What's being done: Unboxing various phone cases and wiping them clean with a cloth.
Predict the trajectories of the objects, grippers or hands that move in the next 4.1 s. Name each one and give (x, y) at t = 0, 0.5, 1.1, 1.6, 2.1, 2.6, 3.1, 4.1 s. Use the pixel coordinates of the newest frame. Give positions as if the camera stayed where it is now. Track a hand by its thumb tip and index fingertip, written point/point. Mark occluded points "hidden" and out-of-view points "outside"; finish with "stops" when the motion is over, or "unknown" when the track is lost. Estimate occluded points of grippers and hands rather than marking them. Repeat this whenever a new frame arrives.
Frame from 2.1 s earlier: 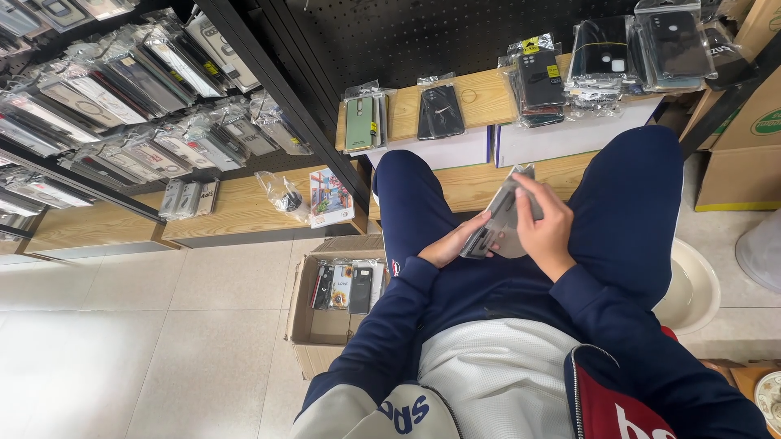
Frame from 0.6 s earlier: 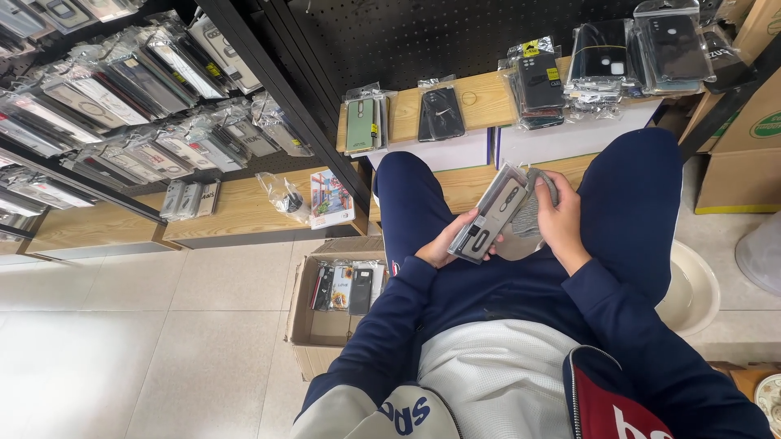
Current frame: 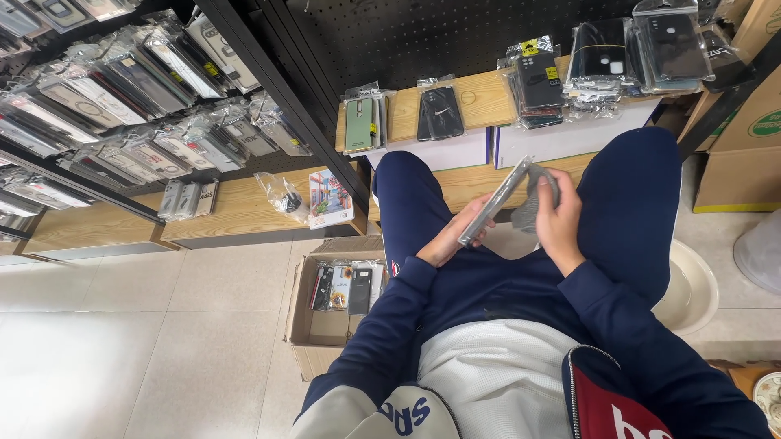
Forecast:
gray cleaning cloth: (531, 204) (506, 208) (486, 224) (522, 217) (477, 224) (509, 225) (521, 227) (517, 222)
phone case in white box: (494, 202) (490, 201) (484, 191) (503, 214) (498, 201) (471, 187) (500, 172) (370, 120)
left hand: (478, 201)/(491, 193) (484, 207)/(473, 185) (469, 193)/(467, 172) (492, 214)/(492, 191) (465, 185)/(483, 185) (457, 187)/(448, 176) (481, 199)/(481, 198) (361, 133)/(356, 141)
right hand: (545, 179)/(540, 173) (499, 206)/(493, 198) (482, 231)/(479, 220) (523, 190)/(527, 183) (471, 233)/(467, 230) (490, 202)/(492, 198) (500, 189)/(503, 186) (510, 187)/(503, 195)

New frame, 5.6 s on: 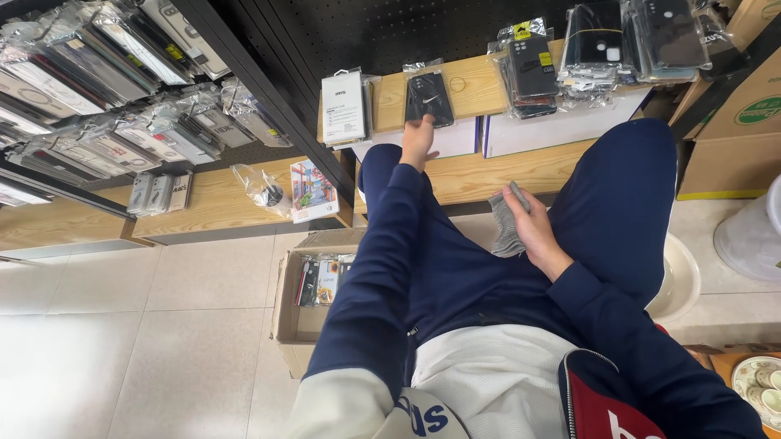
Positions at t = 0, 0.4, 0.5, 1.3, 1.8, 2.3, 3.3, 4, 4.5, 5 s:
gray cleaning cloth: (506, 221) (504, 221) (503, 221) (503, 221) (503, 221) (504, 221) (509, 191) (515, 191) (482, 217) (474, 223)
black Nike phone case: (430, 99) (427, 99) (427, 99) (417, 92) (415, 92) (424, 105) (487, 214) (481, 209) (462, 198) (461, 201)
left hand: (434, 118)/(423, 123) (428, 120)/(428, 125) (425, 118)/(432, 121) (399, 100)/(415, 91) (393, 95)/(412, 90) (420, 114)/(422, 124) (476, 220)/(478, 198) (465, 209)/(476, 203) (442, 195)/(465, 197) (436, 193)/(468, 200)
right hand: (501, 185)/(493, 192) (498, 186)/(489, 193) (499, 187)/(490, 193) (499, 187)/(490, 193) (502, 188)/(492, 197) (499, 185)/(491, 192) (500, 193)/(503, 183) (506, 192)/(506, 181) (469, 218)/(461, 207) (459, 229)/(452, 218)

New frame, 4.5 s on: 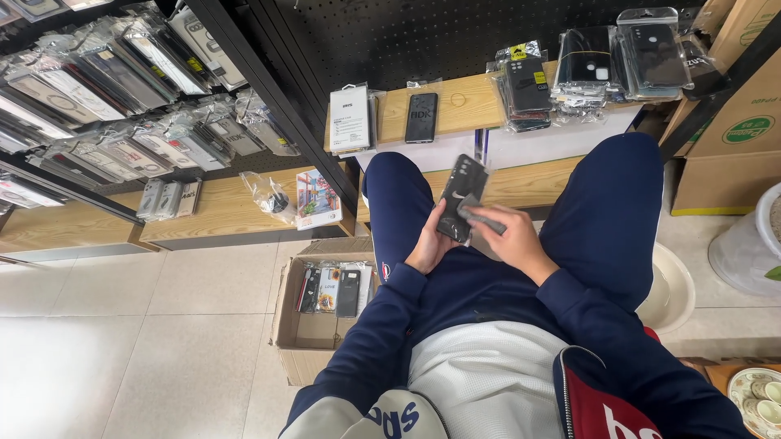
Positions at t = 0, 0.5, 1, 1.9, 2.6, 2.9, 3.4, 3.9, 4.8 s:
gray cleaning cloth: (481, 218) (473, 224) (514, 196) (487, 208) (516, 195) (492, 211) (486, 208) (492, 207) (513, 197)
black Nike phone case: (461, 198) (460, 200) (476, 211) (465, 201) (474, 210) (476, 211) (481, 213) stops
left hand: (443, 199)/(466, 203) (438, 197)/(469, 206) (451, 203)/(480, 216) (441, 201)/(472, 212) (452, 204)/(481, 220) (455, 207)/(484, 223) (456, 211)/(483, 235) (453, 204)/(489, 233) (455, 203)/(486, 234)
right hand: (468, 219)/(461, 208) (459, 229)/(453, 219) (503, 193)/(502, 182) (476, 212)/(471, 199) (505, 191)/(506, 180) (485, 212)/(478, 199) (482, 215)/(473, 204) (490, 211)/(480, 196) (501, 192)/(500, 180)

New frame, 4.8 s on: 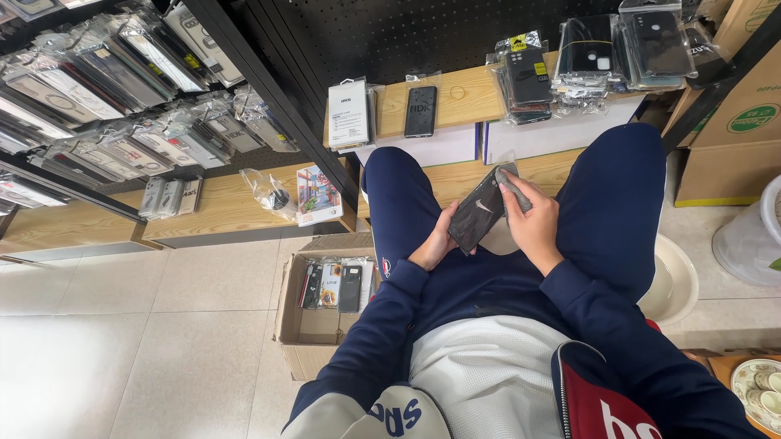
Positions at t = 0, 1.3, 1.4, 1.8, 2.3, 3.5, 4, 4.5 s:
gray cleaning cloth: (512, 190) (486, 204) (473, 217) (493, 199) (515, 195) (488, 203) (456, 232) (497, 195)
black Nike phone case: (480, 210) (456, 188) (451, 187) (460, 190) (480, 203) (480, 204) (453, 186) (466, 190)
left hand: (455, 197)/(487, 227) (430, 189)/(459, 198) (425, 189)/(454, 197) (434, 186)/(462, 195) (461, 197)/(491, 213) (452, 198)/(480, 210) (424, 191)/(461, 195) (439, 193)/(471, 205)
right hand: (500, 185)/(500, 173) (472, 206)/(465, 195) (461, 220)/(452, 210) (478, 200)/(474, 186) (509, 182)/(509, 175) (479, 205)/(469, 192) (459, 239)/(446, 232) (487, 196)/(481, 178)

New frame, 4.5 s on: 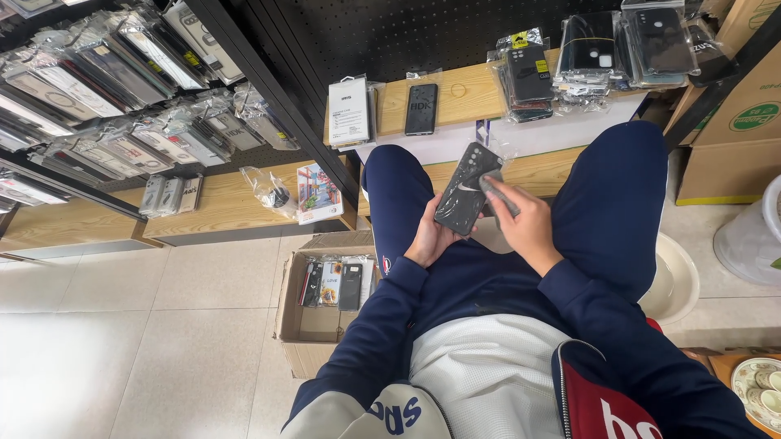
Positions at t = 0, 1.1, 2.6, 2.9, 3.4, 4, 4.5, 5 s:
gray cleaning cloth: (498, 194) (507, 189) (492, 196) (515, 191) (505, 196) (498, 193) (467, 220) (486, 201)
black Nike phone case: (467, 189) (480, 204) (466, 188) (478, 200) (475, 196) (489, 210) (474, 192) (479, 197)
left hand: (440, 192)/(472, 203) (457, 200)/(482, 216) (460, 197)/(463, 190) (471, 203)/(474, 196) (489, 228)/(475, 196) (498, 245)/(492, 210) (478, 227)/(471, 194) (482, 229)/(476, 194)
right hand: (488, 195)/(482, 176) (496, 188)/(492, 173) (486, 202)/(479, 186) (506, 182)/(501, 166) (497, 191)/(493, 176) (488, 195)/(482, 178) (469, 227)/(457, 217) (481, 211)/(469, 197)

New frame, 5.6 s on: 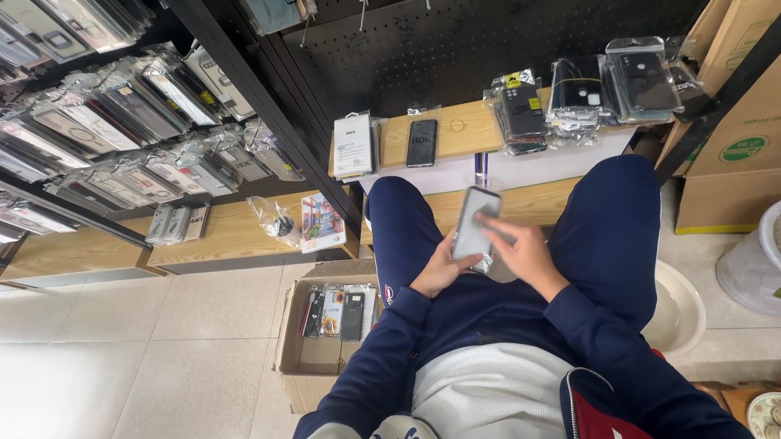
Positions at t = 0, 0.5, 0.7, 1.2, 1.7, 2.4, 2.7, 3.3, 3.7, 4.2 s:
gray cleaning cloth: (494, 229) (517, 221) (490, 231) (513, 230) (504, 237) (506, 240) (501, 241) (496, 242) (491, 241) (491, 230)
black Nike phone case: (476, 226) (482, 231) (463, 219) (477, 230) (393, 184) (347, 129) (357, 138) (356, 146) stops
black lettered phone case: (421, 141) (421, 141) (421, 141) (421, 141) (421, 141) (421, 141) (421, 141) (427, 139) (425, 143) (449, 199)
left hand: (486, 258)/(478, 227) (488, 264)/(480, 229) (480, 247)/(466, 220) (488, 260)/(482, 231) (399, 193)/(387, 177) (363, 142)/(341, 128) (373, 147)/(343, 134) (443, 161)/(418, 155) (435, 154)/(425, 157) (463, 210)/(459, 198)
right hand: (484, 234)/(480, 221) (506, 211)/(503, 200) (481, 233)/(478, 223) (497, 217)/(496, 210) (499, 218)/(500, 209) (497, 224)/(498, 210) (493, 226)/(492, 212) (485, 225)/(486, 215) (479, 224)/(479, 215) (479, 221)/(477, 210)

